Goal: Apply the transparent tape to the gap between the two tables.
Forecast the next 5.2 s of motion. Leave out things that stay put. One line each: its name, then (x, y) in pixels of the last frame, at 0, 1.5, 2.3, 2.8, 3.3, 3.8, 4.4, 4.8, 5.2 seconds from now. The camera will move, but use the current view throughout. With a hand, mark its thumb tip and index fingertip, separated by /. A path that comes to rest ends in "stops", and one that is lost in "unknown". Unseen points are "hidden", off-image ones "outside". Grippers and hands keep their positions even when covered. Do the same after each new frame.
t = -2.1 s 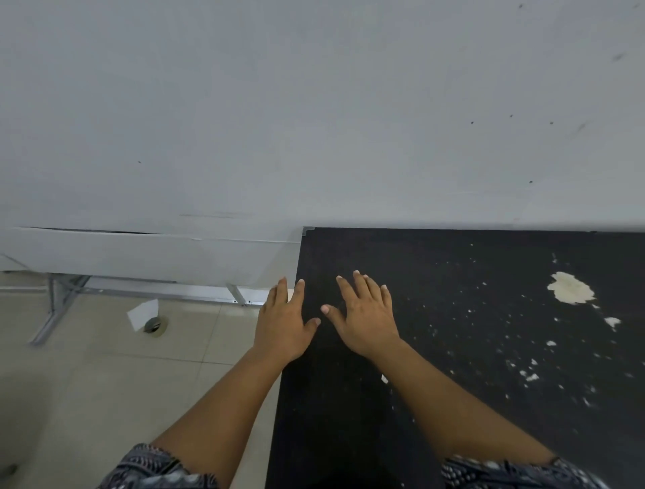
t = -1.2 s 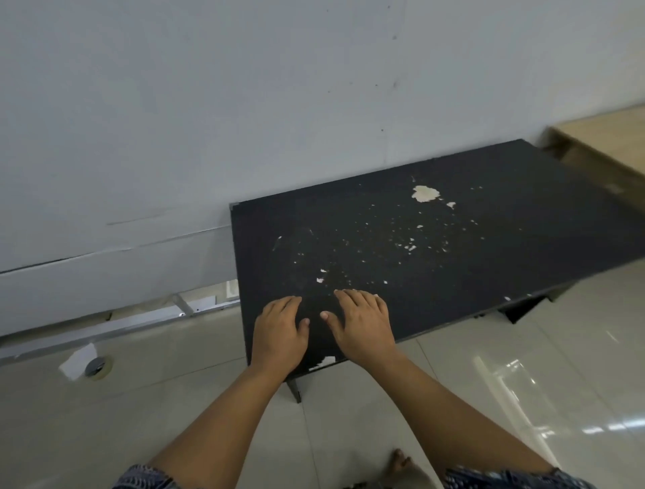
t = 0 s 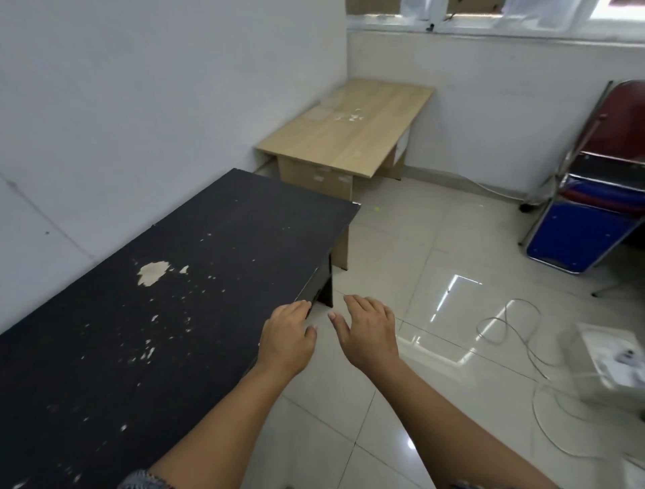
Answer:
left hand: (314, 322)/(306, 298) (392, 167)/(388, 158) (394, 130)/(390, 125) (401, 120)/(395, 116) (389, 114)/(382, 112) (362, 112)/(355, 110) (352, 119)/(346, 117) (354, 119)/(347, 118) (353, 112)/(346, 110)
right hand: (334, 311)/(347, 297) (405, 162)/(412, 161) (408, 122)/(412, 123) (414, 105)/(414, 114) (397, 108)/(396, 111) (369, 105)/(369, 109) (348, 111)/(345, 112) (346, 113)/(344, 112) (350, 104)/(347, 105)

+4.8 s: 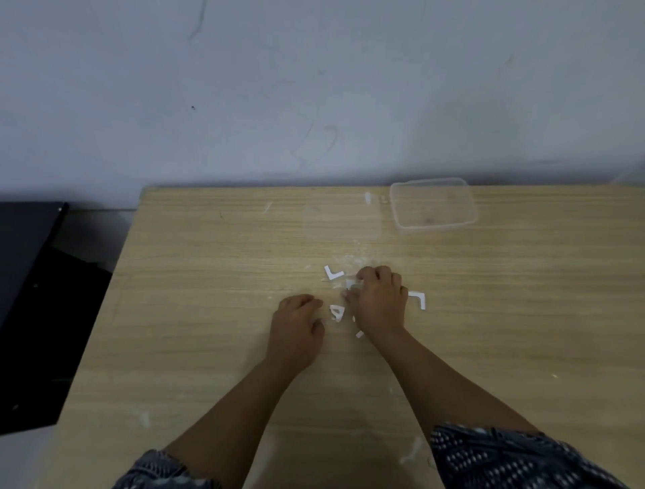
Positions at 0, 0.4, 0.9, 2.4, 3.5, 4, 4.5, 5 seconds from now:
transparent L-shaped adhesive corner guard: (351, 285) (355, 290) (304, 324) (311, 237) (320, 240) (311, 220) (332, 237) (323, 228)
left hand: (317, 328)/(319, 307) (315, 321)/(315, 297) (295, 339)/(298, 320) (288, 258)/(307, 222) (316, 248)/(315, 231) (284, 231)/(280, 220) (308, 248)/(318, 234) (298, 242)/(300, 235)
right hand: (346, 290)/(359, 278) (354, 291)/(354, 284) (305, 328)/(306, 316) (306, 259)/(298, 250) (344, 249)/(312, 258) (318, 257)/(324, 229) (345, 249)/(328, 224) (327, 255)/(330, 234)

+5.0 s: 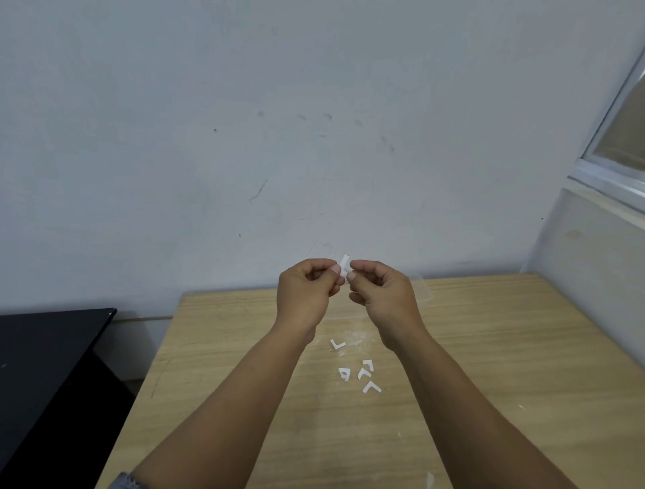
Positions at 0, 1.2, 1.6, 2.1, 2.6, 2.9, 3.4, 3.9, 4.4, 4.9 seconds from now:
left hand: (336, 269)/(336, 267) (343, 267)/(348, 261) (343, 269)/(347, 252) (344, 273)/(340, 270) (346, 266)/(351, 257) (345, 267)/(348, 261) (342, 269)/(344, 263) (339, 265)/(339, 265) (343, 269)/(343, 269) (340, 268)/(337, 270)

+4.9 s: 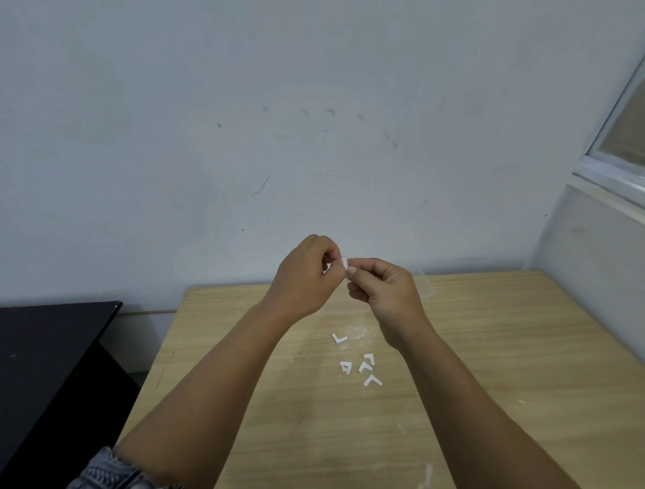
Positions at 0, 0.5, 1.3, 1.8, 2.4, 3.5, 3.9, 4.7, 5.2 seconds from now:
transparent L-shaped adhesive corner guard: (346, 265) (346, 268) (345, 264) (341, 268) (342, 264) (330, 288) (342, 327) (359, 358) (318, 351)
white L-shaped backing paper: hidden hidden hidden hidden hidden (314, 286) (306, 338) (328, 381) (325, 384)
left hand: (342, 260)/(339, 263) (338, 256)/(340, 254) (339, 263)/(341, 259) (338, 265)/(337, 267) (335, 261)/(338, 253) (305, 283)/(310, 288) (296, 335)/(300, 339) (320, 375)/(325, 383) (310, 372)/(311, 350)
right hand: (349, 270)/(342, 265) (351, 266)/(346, 264) (349, 266)/(344, 264) (347, 271)/(341, 270) (344, 266)/(342, 263) (335, 291)/(333, 287) (343, 326)/(339, 324) (363, 359)/(358, 357) (319, 353)/(317, 349)

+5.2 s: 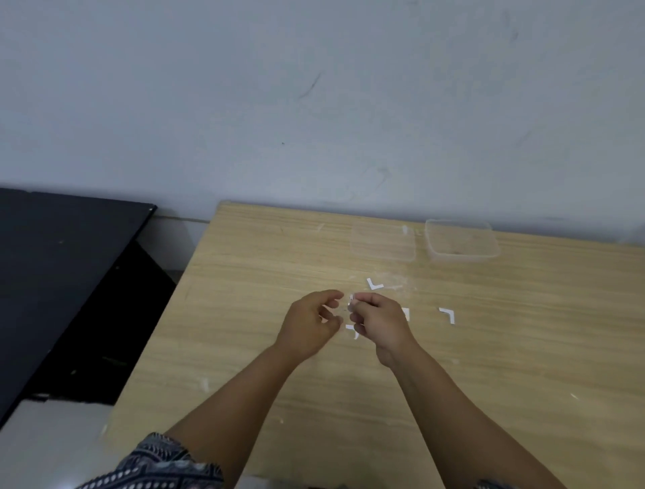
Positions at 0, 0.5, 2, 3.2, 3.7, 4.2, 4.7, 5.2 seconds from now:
transparent L-shaped adhesive corner guard: (351, 301) (235, 326) (70, 269) (144, 202) (152, 205) stops
left hand: (338, 322)/(343, 299) (225, 333)/(231, 324) (22, 276)/(35, 270) (115, 204)/(121, 197) (143, 196)/(151, 196) (144, 199)/(151, 201) (141, 202)/(149, 200) (78, 212)/(85, 194)
right hand: (352, 305)/(351, 299) (234, 316)/(233, 317) (68, 263)/(75, 257) (145, 203)/(144, 199) (152, 204)/(155, 203) (150, 205)/(156, 206) (150, 206)/(156, 208) (96, 205)/(118, 196)

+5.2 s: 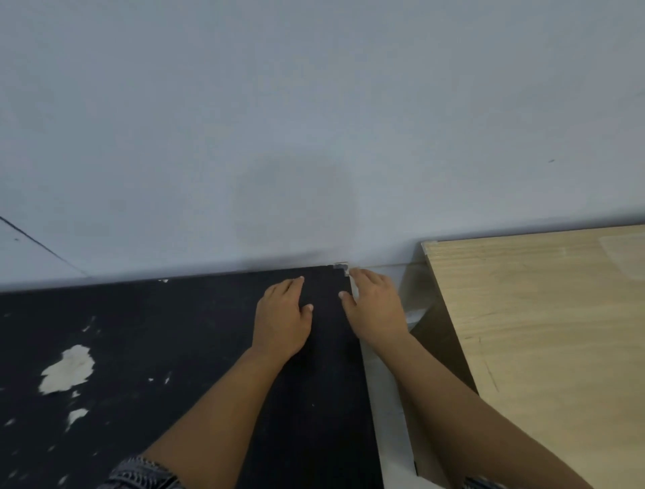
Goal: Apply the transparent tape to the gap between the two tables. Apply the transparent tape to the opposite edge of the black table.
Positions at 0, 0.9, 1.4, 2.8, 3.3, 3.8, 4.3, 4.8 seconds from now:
left hand: (309, 304)/(299, 276) (434, 459)/(428, 401) outside outside outside outside outside outside
right hand: (342, 291)/(352, 269) (488, 481)/(510, 424) outside outside outside outside outside outside

